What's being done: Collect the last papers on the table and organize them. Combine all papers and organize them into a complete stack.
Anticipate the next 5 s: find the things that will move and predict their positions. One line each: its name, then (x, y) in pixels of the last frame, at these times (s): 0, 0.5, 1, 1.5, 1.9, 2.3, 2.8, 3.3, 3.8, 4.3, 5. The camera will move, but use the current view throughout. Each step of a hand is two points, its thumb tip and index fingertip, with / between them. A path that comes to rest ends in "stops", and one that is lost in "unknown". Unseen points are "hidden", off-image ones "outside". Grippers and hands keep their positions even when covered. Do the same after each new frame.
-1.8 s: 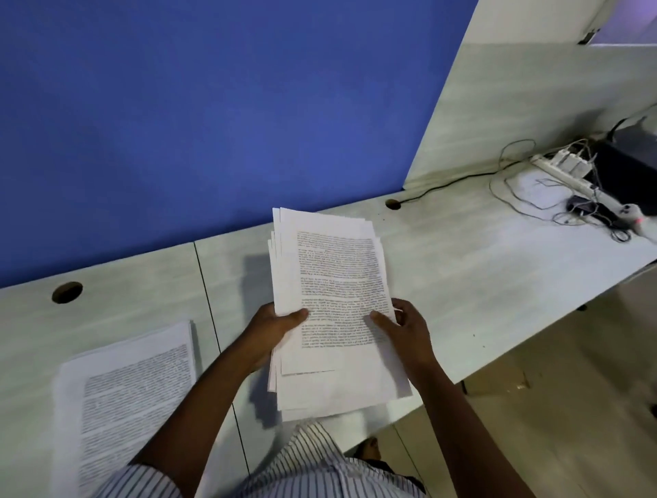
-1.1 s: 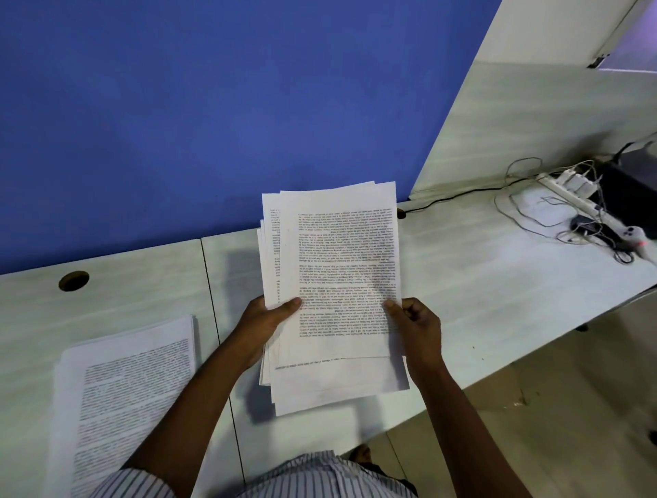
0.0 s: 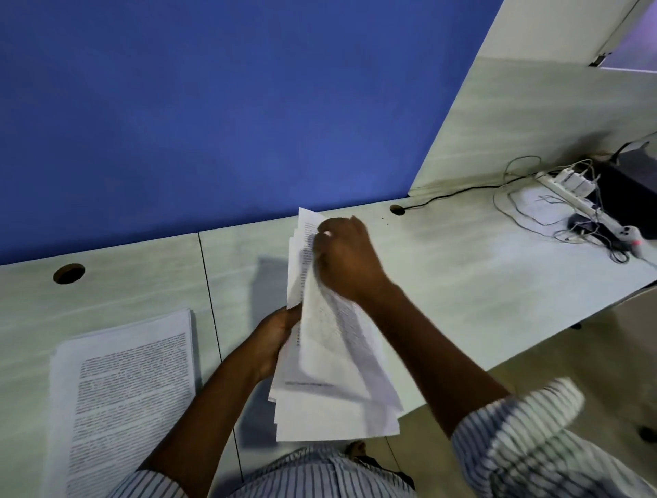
thin sheaf of printed papers: (331, 329) (319, 325) (308, 320) (313, 279) (317, 293) (306, 254) (338, 209) (413, 263) (417, 268) (261, 308) (118, 417)
left hand: (312, 309)/(322, 317) (291, 311)/(301, 304) (280, 303)/(291, 290) (279, 295)/(275, 274) (288, 291)/(279, 279) (279, 243)/(273, 235) (340, 238)/(340, 230) (389, 255)/(389, 244) (385, 306)/(381, 291) (211, 327)/(212, 317) (42, 476)/(40, 466)
right hand: (324, 253)/(322, 253) (289, 267)/(294, 248) (342, 301)/(328, 319) (343, 304)/(344, 284) (341, 302)/(347, 287) (361, 292)/(368, 287) (388, 255)/(374, 251) (433, 296)/(419, 281) (434, 297)/(427, 285) (313, 308)/(303, 298) (180, 414)/(196, 392)

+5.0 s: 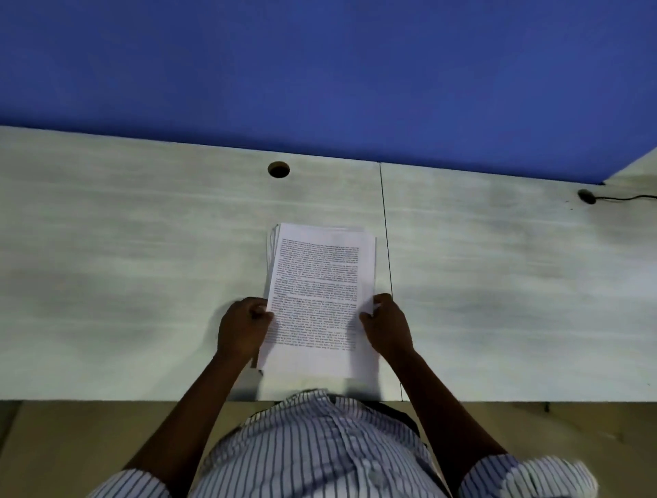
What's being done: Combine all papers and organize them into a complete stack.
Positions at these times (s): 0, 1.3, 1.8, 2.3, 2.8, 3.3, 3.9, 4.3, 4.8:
thin sheaf of printed papers: (319, 298) (393, 360) (361, 257) (336, 229) (324, 298) (307, 158) (312, 148) (357, 285) (410, 284)
thick stack of printed papers: (317, 301) (392, 363) (361, 262) (335, 235) (322, 305) (305, 160) (314, 151) (366, 289) (428, 287)
left hand: (272, 318)/(268, 310) (352, 357)/(353, 342) (325, 273)/(334, 263) (298, 225)/(303, 202) (290, 284)/(311, 289) (277, 174)/(271, 142) (247, 105)/(253, 70) (304, 208)/(322, 212) (382, 311)/(368, 283)
right hand: (363, 314)/(372, 302) (413, 389)/(405, 380) (393, 299)/(388, 277) (385, 225)/(373, 209) (366, 267)/(349, 257) (394, 213)/(379, 201) (442, 182)/(418, 158) (420, 221)/(384, 230) (467, 245)/(431, 243)

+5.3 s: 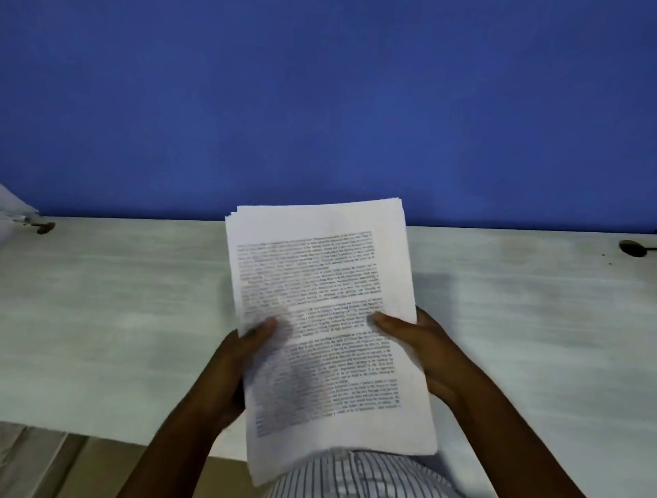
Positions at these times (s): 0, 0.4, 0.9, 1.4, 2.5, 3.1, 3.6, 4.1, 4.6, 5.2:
thin sheaf of printed papers: (328, 331) (346, 338) (324, 307) (273, 284) (261, 318) (273, 307) (277, 331) (262, 323) (278, 330) (269, 299)
thick stack of printed papers: (328, 332) (346, 339) (323, 308) (273, 283) (261, 316) (273, 305) (277, 331) (262, 324) (278, 330) (269, 297)
left hand: (285, 326)/(296, 322) (298, 302)/(312, 299) (288, 292)/(286, 274) (241, 279)/(231, 266) (234, 304)/(225, 288) (241, 295)/(236, 279) (254, 314)/(257, 300) (239, 327)/(244, 318) (159, 301)/(203, 307) (214, 304)/(207, 285)
right hand: (374, 318)/(362, 298) (379, 314)/(362, 306) (357, 293)/(353, 279) (301, 288)/(310, 274) (282, 316)/(295, 299) (297, 308)/(306, 295) (301, 313)/(305, 301) (306, 327)/(293, 325) (327, 345)/(328, 326) (326, 313)/(332, 294)

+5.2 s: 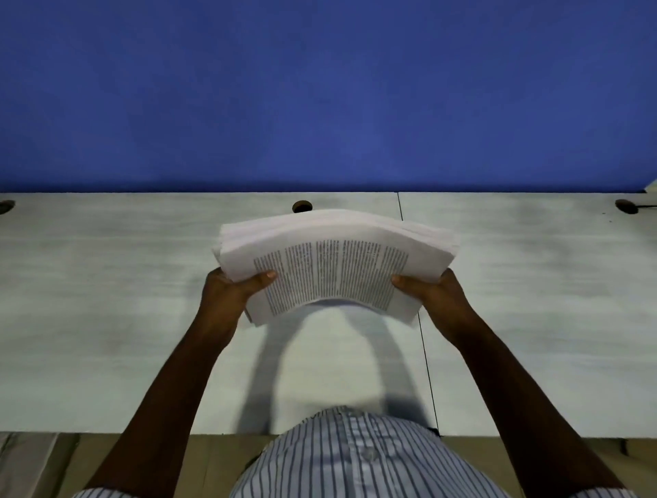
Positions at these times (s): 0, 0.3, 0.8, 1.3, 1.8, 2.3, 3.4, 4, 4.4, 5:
thin sheaf of printed papers: (334, 269) (328, 293) (328, 297) (331, 302) (328, 290) (340, 256) (337, 278) (338, 284) (340, 263) (340, 271)
thick stack of printed papers: (334, 267) (328, 291) (328, 295) (331, 300) (328, 288) (340, 256) (337, 276) (338, 282) (341, 261) (340, 269)
left hand: (274, 278)/(263, 258) (277, 290)/(268, 274) (275, 300)/(265, 288) (266, 264)/(247, 241) (355, 301)/(356, 272) (326, 246)/(323, 233) (307, 271)/(299, 261) (300, 265)/(283, 236) (306, 257)/(294, 243) (321, 267)/(305, 237)
right hand: (394, 280)/(397, 260) (379, 301)/(387, 282) (376, 311)/(384, 291) (381, 309)/(387, 291) (379, 310)/(381, 295) (382, 285)/(385, 274) (362, 280)/(371, 267) (367, 292)/(378, 266) (366, 266)/(382, 257) (363, 269)/(372, 247)

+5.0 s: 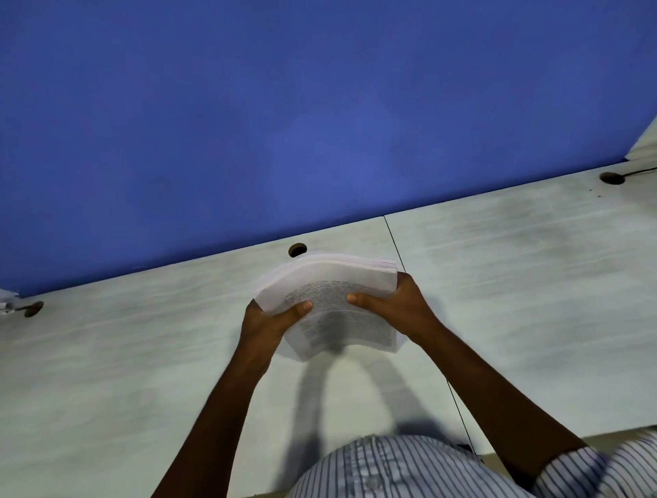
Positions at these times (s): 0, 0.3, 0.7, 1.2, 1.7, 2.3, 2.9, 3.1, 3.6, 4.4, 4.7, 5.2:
thin sheaf of printed papers: (331, 305) (334, 304) (335, 309) (344, 307) (351, 354) (326, 319) (347, 351) (347, 365) (340, 324) (339, 345) (331, 372) (304, 346)
thick stack of printed papers: (331, 303) (334, 302) (335, 307) (344, 305) (351, 354) (326, 321) (347, 354) (347, 365) (340, 322) (339, 345) (331, 372) (304, 346)
left hand: (310, 305)/(293, 280) (312, 307)/(294, 283) (313, 319)/(298, 296) (324, 314)/(312, 306) (316, 330)/(330, 329) (308, 331)/(299, 316) (275, 326)/(297, 335) (303, 356)/(304, 352) (302, 341)/(288, 334) (276, 319)/(258, 307) (312, 345)/(309, 326) (278, 326)/(284, 317)
right hand: (350, 299)/(357, 276) (353, 293)/(360, 274) (356, 306)/(362, 289) (365, 316)/(371, 301) (371, 316)/(356, 319) (374, 315)/(362, 309) (400, 332)/(387, 330) (386, 346)/(380, 336) (383, 326)/(388, 306) (375, 335)/(369, 318) (361, 340)/(350, 327) (381, 300)/(355, 316)

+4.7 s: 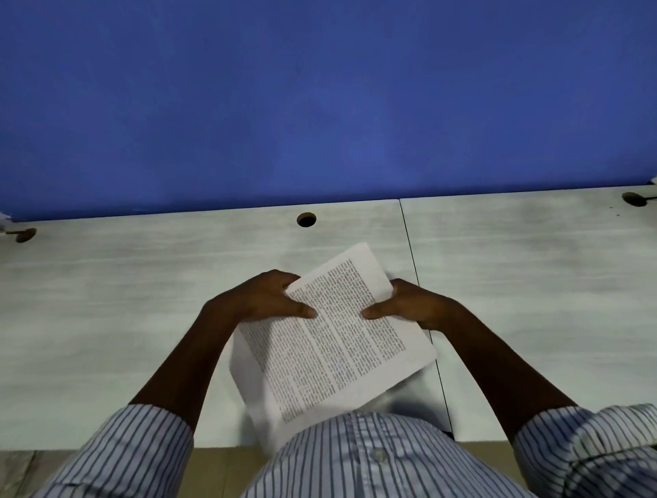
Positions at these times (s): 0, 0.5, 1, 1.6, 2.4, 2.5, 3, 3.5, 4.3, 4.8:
thin sheaf of printed papers: (331, 344) (306, 315) (345, 266) (352, 274) (360, 273) (358, 274) (356, 282) (347, 278) (347, 302) (342, 286)
thick stack of printed papers: (331, 344) (306, 315) (345, 265) (352, 272) (360, 271) (359, 272) (357, 280) (347, 276) (347, 302) (342, 288)
left hand: (316, 315)/(314, 296) (284, 291)/(290, 284) (317, 275)/(310, 260) (334, 277)/(317, 253) (411, 245)/(389, 183) (409, 257)/(388, 203) (328, 255)/(317, 241) (320, 263)/(313, 251) (318, 281)/(327, 281) (319, 281)/(318, 275)
right hand: (365, 317)/(354, 303) (393, 282)/(360, 293) (371, 271)/(376, 253) (376, 276)/(384, 260) (375, 273)/(386, 257) (377, 275)/(384, 258) (375, 284)/(378, 268) (368, 279)/(376, 265) (371, 300)/(369, 284) (435, 279)/(395, 282)

